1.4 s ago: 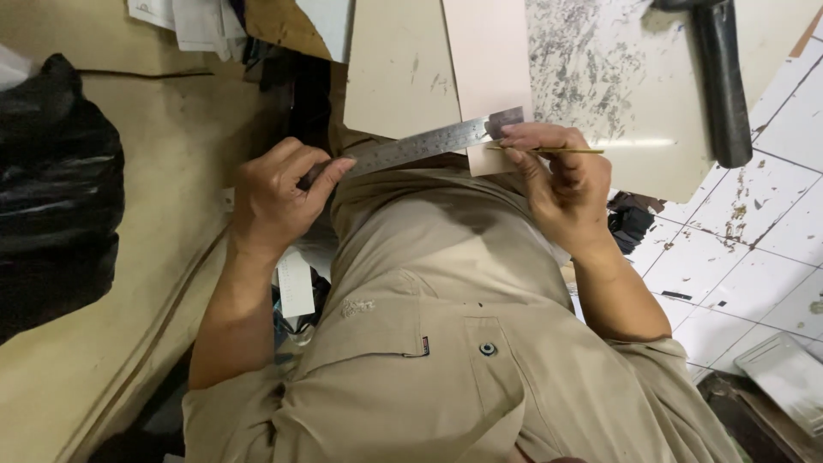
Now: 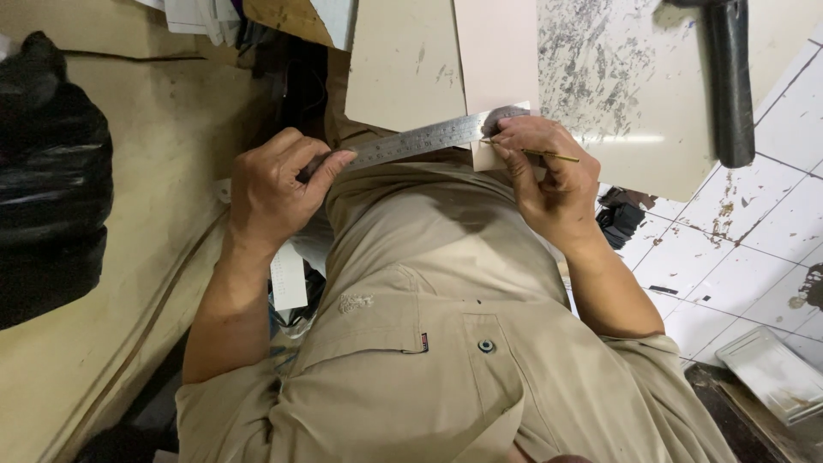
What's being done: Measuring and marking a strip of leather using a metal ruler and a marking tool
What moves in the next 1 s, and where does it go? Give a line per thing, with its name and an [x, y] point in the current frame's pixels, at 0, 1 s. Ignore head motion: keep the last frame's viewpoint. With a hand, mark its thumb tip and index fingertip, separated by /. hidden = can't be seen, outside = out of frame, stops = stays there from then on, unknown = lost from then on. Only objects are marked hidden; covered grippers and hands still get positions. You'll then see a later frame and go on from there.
metal ruler: [417, 141] [453, 49]
left hand: [346, 152]/[325, 162] [469, 71]/[455, 83]
right hand: [499, 144]/[503, 144] [504, 185]/[476, 179]

